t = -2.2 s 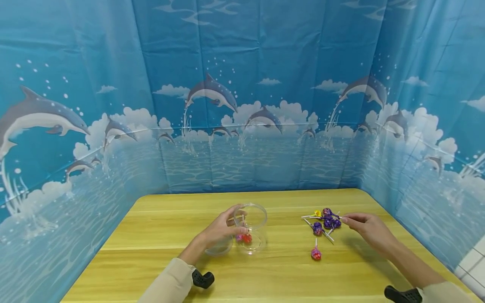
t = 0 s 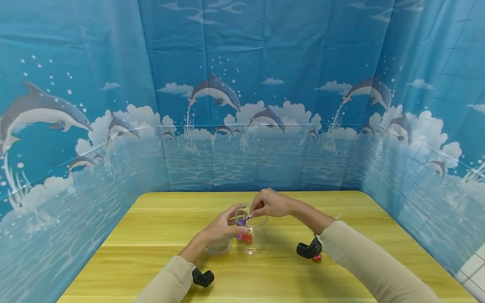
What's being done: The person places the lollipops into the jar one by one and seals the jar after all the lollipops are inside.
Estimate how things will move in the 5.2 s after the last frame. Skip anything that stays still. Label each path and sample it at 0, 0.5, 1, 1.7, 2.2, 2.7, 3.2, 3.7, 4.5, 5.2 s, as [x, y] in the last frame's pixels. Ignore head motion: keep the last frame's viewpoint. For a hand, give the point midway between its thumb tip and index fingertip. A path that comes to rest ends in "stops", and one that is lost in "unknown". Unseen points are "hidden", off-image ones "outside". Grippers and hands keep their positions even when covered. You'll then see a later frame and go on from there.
purple lollipop: [242, 223] [245, 227] [247, 240] [248, 247] stops
right hand: [258, 215] [257, 219] [254, 224] [252, 224] [256, 217] [266, 213] [277, 210] [291, 212] [316, 220] [338, 227]

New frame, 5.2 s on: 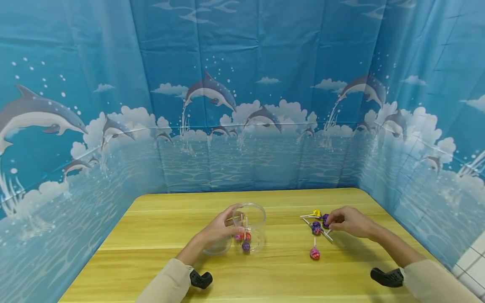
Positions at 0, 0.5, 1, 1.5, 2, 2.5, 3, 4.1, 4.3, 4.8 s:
purple lollipop: [326, 224] [326, 224] [326, 224] [327, 224] [324, 220] [318, 215] [302, 210] [263, 203] [256, 206] [246, 218]
right hand: [335, 225] [341, 224] [341, 216] [343, 216] [340, 210] [333, 205] [317, 200] [282, 191] [274, 195] [261, 206]

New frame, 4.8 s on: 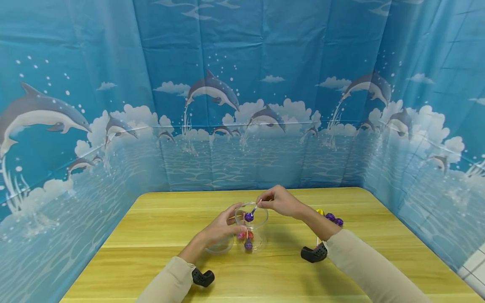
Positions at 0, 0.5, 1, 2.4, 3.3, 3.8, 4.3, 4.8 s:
purple lollipop: [249, 217] [244, 228] [242, 238] stops
pink lollipop: [318, 254] [318, 254] [318, 254] [318, 254] [318, 254] [315, 251] [305, 243] [307, 228]
right hand: [264, 205] [255, 217] [253, 219] [288, 210] [321, 232] [325, 240] [327, 236] [330, 225]

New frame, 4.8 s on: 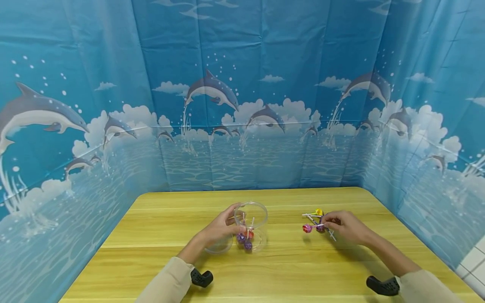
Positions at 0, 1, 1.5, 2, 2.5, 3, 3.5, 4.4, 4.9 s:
pink lollipop: [307, 228] [281, 204] [271, 199] [257, 206] [252, 219] [261, 226] [261, 242] stops
right hand: [330, 225] [304, 198] [293, 193] [277, 197] [269, 206] [265, 214] [267, 212] [289, 206] [306, 208]

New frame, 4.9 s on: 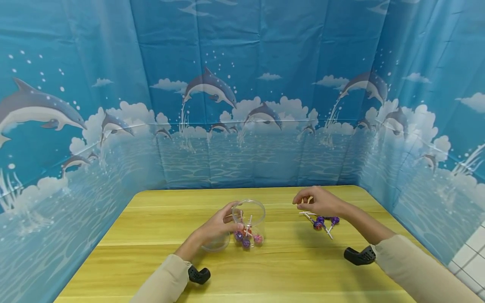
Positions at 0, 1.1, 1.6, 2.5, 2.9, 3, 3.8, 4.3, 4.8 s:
purple lollipop: [320, 220] [320, 220] [320, 220] [318, 218] [320, 214] [317, 212] [295, 199] [274, 193] [253, 199]
right hand: [302, 206] [334, 227] [337, 236] [340, 228] [343, 223] [341, 219] [321, 203] [299, 195] [278, 196]

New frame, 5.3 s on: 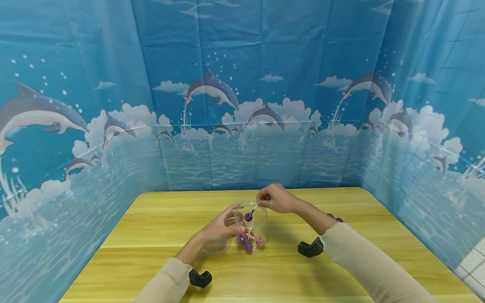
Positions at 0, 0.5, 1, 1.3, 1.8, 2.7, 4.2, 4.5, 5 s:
purple lollipop: [249, 217] [247, 226] [258, 229] stops
purple lollipop: [339, 221] [339, 221] [339, 221] [339, 221] [339, 221] [339, 221] [340, 217] [335, 216] [340, 207]
right hand: [265, 205] [254, 210] [257, 206] [264, 203] [277, 202] [313, 205] [353, 235] [357, 234] [361, 224]

